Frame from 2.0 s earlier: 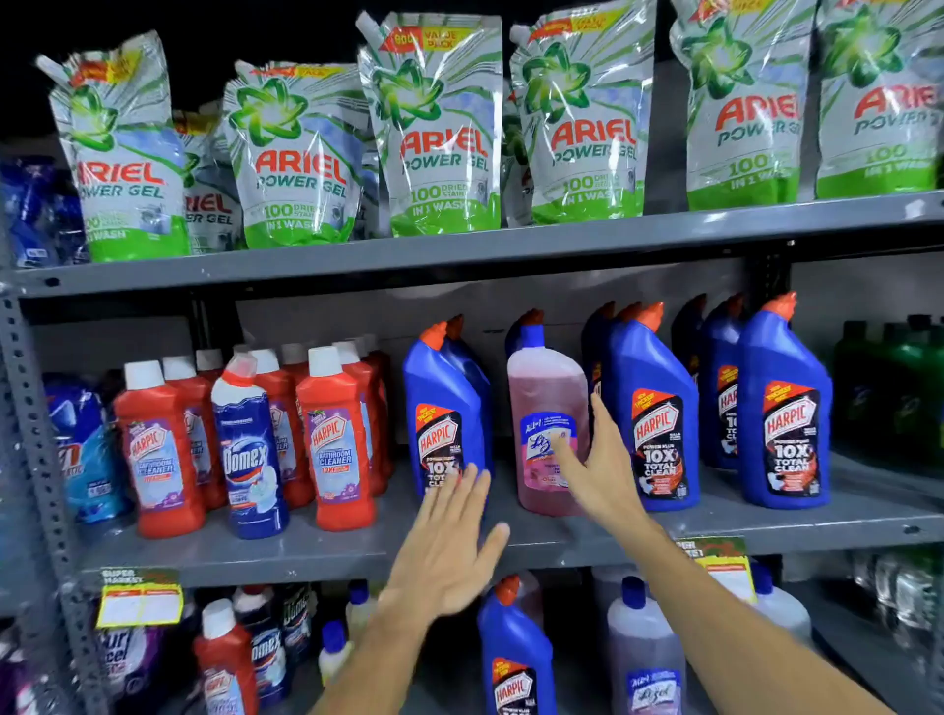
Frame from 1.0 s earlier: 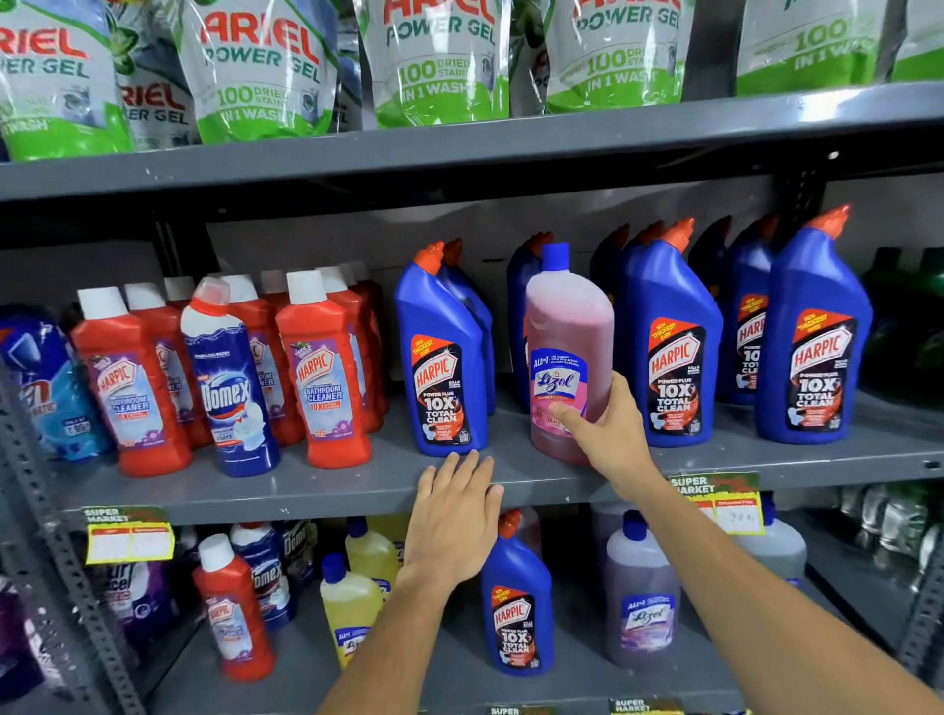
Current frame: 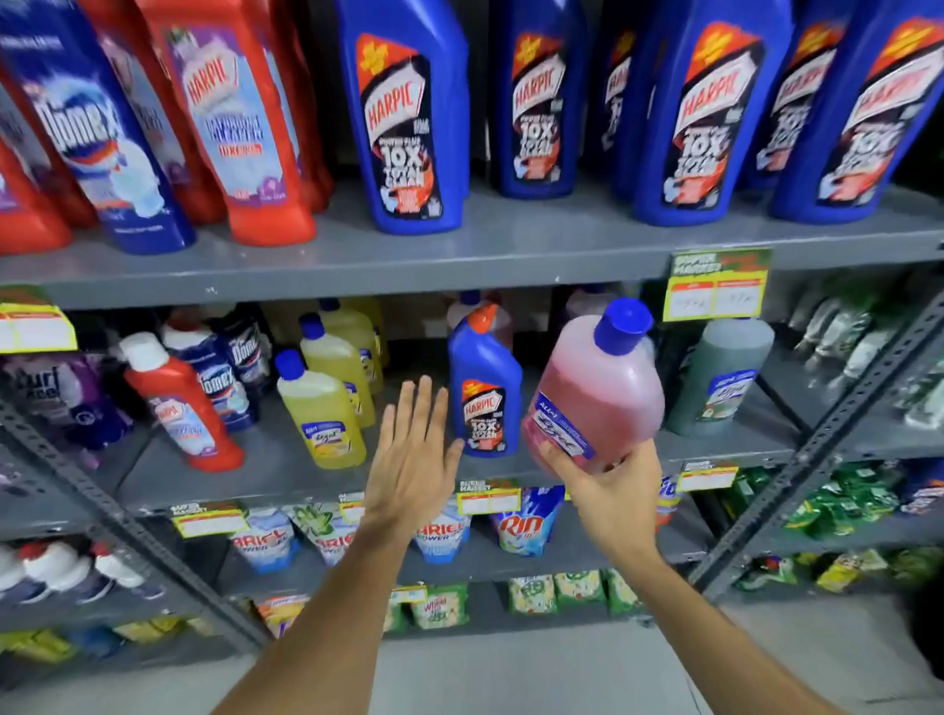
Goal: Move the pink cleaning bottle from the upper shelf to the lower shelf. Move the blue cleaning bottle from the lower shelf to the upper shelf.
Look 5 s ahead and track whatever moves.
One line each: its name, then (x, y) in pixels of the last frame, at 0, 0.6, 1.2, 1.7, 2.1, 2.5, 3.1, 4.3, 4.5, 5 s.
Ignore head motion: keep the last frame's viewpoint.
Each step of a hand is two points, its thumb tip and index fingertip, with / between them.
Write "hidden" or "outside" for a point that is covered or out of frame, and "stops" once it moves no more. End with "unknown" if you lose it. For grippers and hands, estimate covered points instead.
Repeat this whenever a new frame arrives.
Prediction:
pink Lizol cleaner bottle: (597, 391) (548, 386) (544, 375) (539, 371) stops
blue Harpic bottle with orange cap: (485, 383) (485, 383) (485, 383) (485, 383) (482, 378) (479, 388) (505, 407) (536, 115) (543, 109) (548, 110)
left hand: (457, 436)/(436, 389) (443, 479)/(431, 447) (442, 479)/(430, 447) (441, 478)/(429, 446) (437, 481)/(420, 447) (437, 479)/(421, 445) (421, 441)/(394, 401) (420, 262)/(379, 236) stops
right hand: (543, 442)/(594, 407) (520, 428)/(563, 410) (525, 435)/(556, 413) (523, 444)/(555, 426) (480, 397)/(506, 361) (471, 395)/(503, 347) (494, 423)/(518, 377) (512, 172)/(602, 63) (521, 196)/(597, 105) (534, 212)/(597, 122)

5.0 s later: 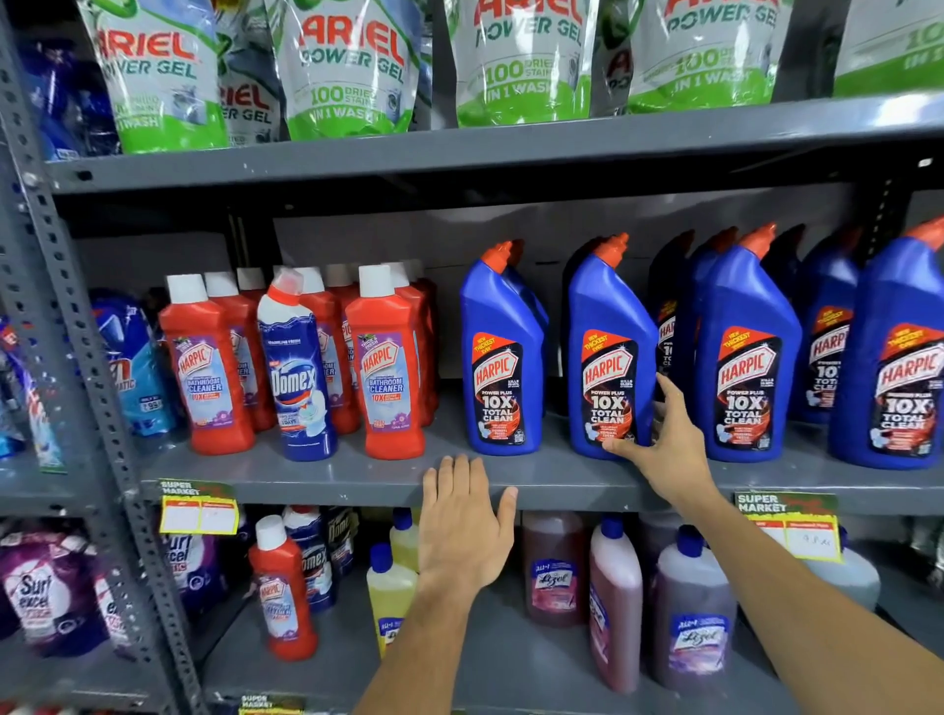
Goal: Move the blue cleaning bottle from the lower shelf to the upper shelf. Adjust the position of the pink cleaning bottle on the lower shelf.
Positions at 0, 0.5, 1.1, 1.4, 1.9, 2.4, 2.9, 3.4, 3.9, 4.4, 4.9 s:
pink Lizol cleaner bottle: (615, 604) (615, 604) (615, 604) (615, 604) (614, 589) (588, 598) (564, 596) (563, 592) (561, 590) (566, 600) (566, 600)
left hand: (508, 485)/(473, 456) (509, 486)/(472, 455) (510, 488)/(475, 450) (511, 563)/(485, 503) (499, 691)/(480, 635) (492, 704)/(473, 653) (493, 704)/(472, 652) (493, 703)/(471, 652) (492, 705)/(471, 653) (477, 685)/(446, 623) (256, 513)/(220, 464)
right hand: (603, 445)/(651, 377) (604, 443)/(637, 396) (603, 436)/(631, 406) (602, 494)/(642, 455) (589, 623)/(635, 591) (583, 658)/(600, 621) (563, 674)/(578, 622) (558, 666)/(576, 618) (560, 672)/(582, 626) (516, 659)/(531, 620) (341, 482)/(355, 437)

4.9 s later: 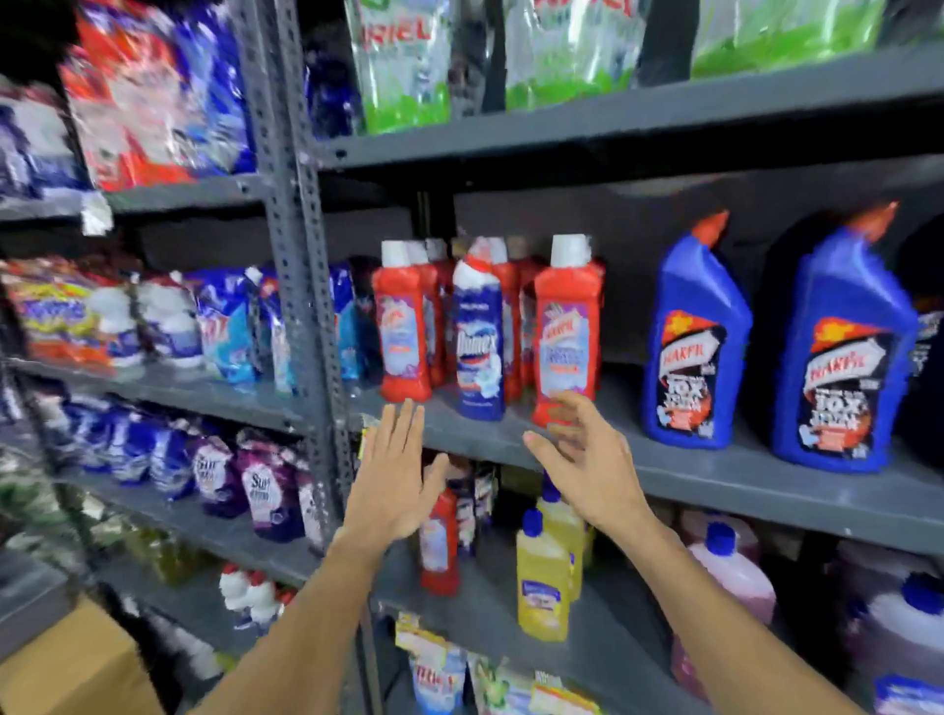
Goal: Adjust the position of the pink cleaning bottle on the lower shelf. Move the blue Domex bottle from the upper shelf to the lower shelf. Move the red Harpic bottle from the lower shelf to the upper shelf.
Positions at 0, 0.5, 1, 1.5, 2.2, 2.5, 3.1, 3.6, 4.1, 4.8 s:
blue Domex bottle: (478, 333) (481, 331) (488, 336) (487, 344) (456, 543) (470, 551) (485, 515) (467, 518) stops
red Harpic bottle with white cap: (438, 538) (438, 538) (438, 538) (438, 538) (438, 538) (438, 538) (438, 538) (438, 538) (451, 533) (410, 453)
left hand: (441, 454)/(414, 407) (413, 423)/(409, 393) (411, 425)/(412, 402) (411, 422)/(409, 397) (399, 596)/(388, 560) (415, 602)/(405, 567) (416, 608)/(407, 575) (414, 607)/(407, 574) (413, 607)/(407, 574) (357, 495)/(348, 456)
right hand: (524, 439)/(542, 399) (450, 370)/(499, 316) (461, 366)/(504, 322) (441, 382)/(495, 332) (440, 587)/(466, 536) (457, 585)/(491, 547) (473, 544)/(512, 513) (429, 563)/(462, 535) (440, 553)/(462, 529) (404, 482)/(422, 447)

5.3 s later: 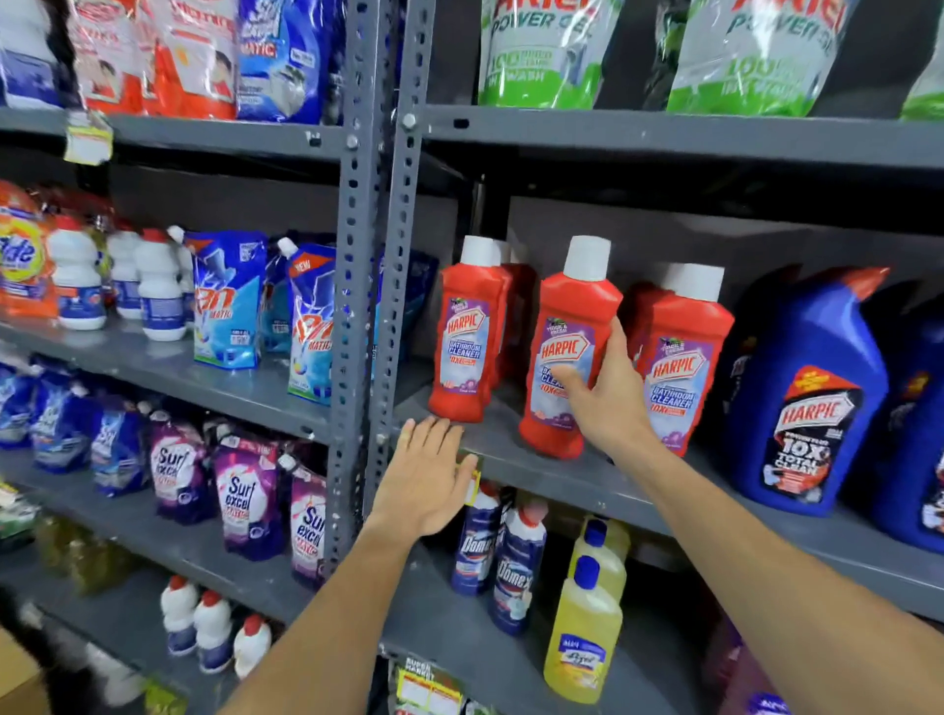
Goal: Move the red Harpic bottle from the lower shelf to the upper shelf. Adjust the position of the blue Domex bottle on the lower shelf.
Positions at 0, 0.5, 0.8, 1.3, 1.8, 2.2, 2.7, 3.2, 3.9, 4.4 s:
blue Domex bottle: (518, 568) (518, 568) (518, 568) (518, 568) (518, 568) (518, 568) (518, 568) (507, 555) (457, 560) (458, 559)
left hand: (468, 454)/(457, 422) (468, 454)/(459, 424) (467, 454)/(457, 425) (466, 455)/(457, 425) (466, 456)/(453, 420) (437, 606)/(419, 554) (424, 663)/(409, 618) stops
right hand: (557, 368)/(598, 313) (538, 432)/(589, 369) (538, 436)/(583, 379) (540, 430)/(583, 381) (545, 428)/(599, 382) (531, 552)/(553, 520) (497, 615)/(546, 583) (494, 599)/(528, 578) (450, 621)/(474, 589) (446, 628)/(475, 590)

